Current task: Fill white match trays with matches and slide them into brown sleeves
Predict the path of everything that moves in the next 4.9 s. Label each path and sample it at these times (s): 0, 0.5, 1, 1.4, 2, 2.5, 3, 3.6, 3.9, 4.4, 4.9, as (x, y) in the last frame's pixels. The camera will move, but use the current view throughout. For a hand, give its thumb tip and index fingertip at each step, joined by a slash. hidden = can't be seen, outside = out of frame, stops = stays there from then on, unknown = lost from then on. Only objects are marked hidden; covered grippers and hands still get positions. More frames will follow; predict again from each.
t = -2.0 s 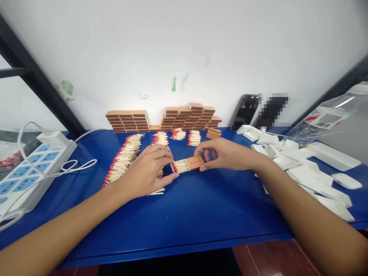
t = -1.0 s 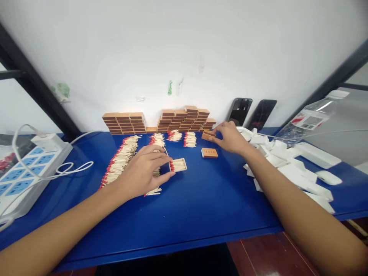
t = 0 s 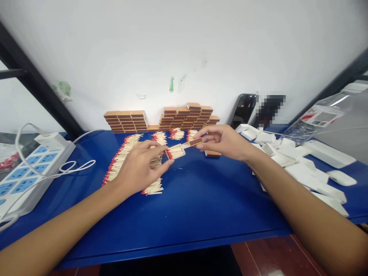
brown matchbox sleeve: (194, 143) (191, 147) (190, 146) (186, 149) (182, 164) (200, 145) (214, 148) (222, 145) stops
white match tray: hidden hidden hidden hidden hidden hidden hidden (242, 127) (242, 128) (238, 124) (182, 168)
left hand: (171, 160)/(168, 150) (171, 158)/(167, 151) (171, 159)/(169, 154) (173, 161)/(170, 152) (183, 181)/(174, 160) (179, 173)/(173, 164) (176, 168)/(173, 162) (173, 166)/(171, 162) (171, 162)/(170, 159) (168, 161)/(167, 157) (177, 175)/(177, 162)
right hand: (197, 148)/(195, 140) (194, 146)/(193, 142) (195, 143)/(191, 140) (190, 147)/(186, 144) (182, 169)/(169, 156) (197, 155)/(200, 147) (211, 159)/(213, 148) (242, 120)/(245, 120) (238, 127)/(241, 123) (238, 127)/(239, 126) (188, 160)/(190, 157)

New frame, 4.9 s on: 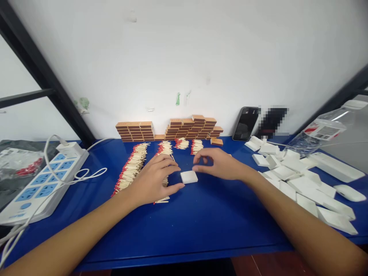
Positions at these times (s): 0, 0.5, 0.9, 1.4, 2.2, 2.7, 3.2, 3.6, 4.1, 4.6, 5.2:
small bunch of red-tipped matches: hidden hidden (198, 164) (199, 164) (199, 164) (197, 167) (199, 167) (199, 168) (185, 179) (187, 183) (187, 184)
left hand: (183, 184)/(183, 171) (187, 190)/(189, 176) (185, 191)/(185, 186) (184, 189)/(187, 175) (185, 190)/(183, 180) (185, 190)/(184, 180) (184, 188)/(183, 179) stops
right hand: (194, 169)/(195, 166) (200, 158)/(201, 159) (199, 163)/(198, 164) (206, 160)/(203, 159) (204, 165)/(206, 166) (200, 168)/(202, 170) (200, 166)/(204, 169) (200, 165)/(206, 170) (189, 177)/(191, 180) (197, 165)/(199, 169) (208, 164)/(210, 167)

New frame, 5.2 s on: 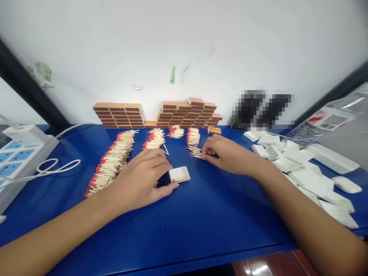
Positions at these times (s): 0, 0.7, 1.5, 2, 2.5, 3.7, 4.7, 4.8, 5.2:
small bunch of red-tipped matches: (195, 156) (193, 159) (198, 161) (192, 163) (180, 177) hidden hidden hidden hidden
right hand: (205, 155)/(206, 159) (196, 158)/(199, 162) (198, 157)/(200, 159) (196, 161)/(200, 166) (186, 174)/(186, 177) (198, 154)/(200, 159) (199, 159)/(201, 162) stops

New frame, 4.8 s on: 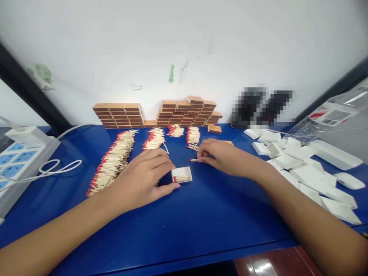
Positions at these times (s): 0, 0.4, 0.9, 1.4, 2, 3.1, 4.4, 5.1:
white match tray: (182, 175) (181, 174) (180, 173) (181, 170) (180, 171) (181, 176) (178, 166) (177, 164)
small bunch of red-tipped matches: (195, 160) (193, 159) (186, 162) (181, 164) (181, 169) hidden hidden hidden
small bunch of red-tipped matches: hidden hidden hidden hidden hidden (192, 152) (179, 161) (182, 157)
left hand: (179, 183)/(177, 172) (178, 182)/(176, 172) (178, 181)/(175, 172) (178, 178)/(176, 166) (177, 179)/(174, 168) (179, 184)/(176, 174) (176, 172)/(172, 162) (175, 171)/(170, 162)
right hand: (199, 156)/(202, 161) (197, 156)/(201, 161) (191, 159)/(195, 164) (187, 163)/(190, 165) (185, 166)/(187, 170) (196, 150)/(200, 154) (188, 158)/(188, 161) (191, 154)/(193, 159)

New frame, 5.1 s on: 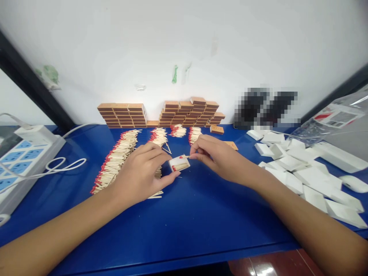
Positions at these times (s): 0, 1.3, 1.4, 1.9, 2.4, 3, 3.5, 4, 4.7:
white match tray: (179, 163) (181, 169) (181, 170) (182, 170) (182, 171) stops
small bunch of red-tipped matches: (185, 157) (181, 168) (182, 170) hidden hidden hidden hidden hidden hidden
small bunch of red-tipped matches: hidden hidden hidden (197, 149) (196, 150) (195, 150) (195, 151) (196, 152) (181, 171)
left hand: (177, 171)/(173, 161) (179, 176)/(176, 167) stops
right hand: (194, 154)/(196, 159) (187, 165)/(187, 168) (186, 164)/(187, 167) (199, 150)/(200, 149) (199, 149)/(200, 152) (200, 150)/(202, 152) (200, 150)/(202, 153) (200, 150)/(203, 154) (183, 168)/(186, 171)

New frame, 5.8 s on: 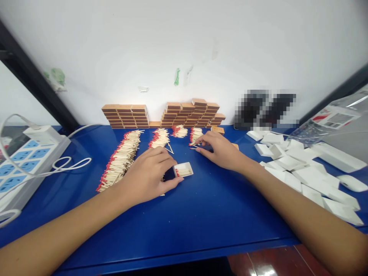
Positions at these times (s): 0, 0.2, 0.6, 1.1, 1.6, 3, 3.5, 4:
small bunch of red-tipped matches: (195, 146) (195, 148) (195, 150) (197, 151) (191, 159) hidden hidden hidden
right hand: (197, 149)/(196, 147) (198, 148)/(197, 149) (198, 150)/(200, 152) (201, 150)/(205, 154) (195, 157)/(199, 161) (199, 152)/(195, 156) (197, 151)/(199, 155) (191, 151)/(188, 149)

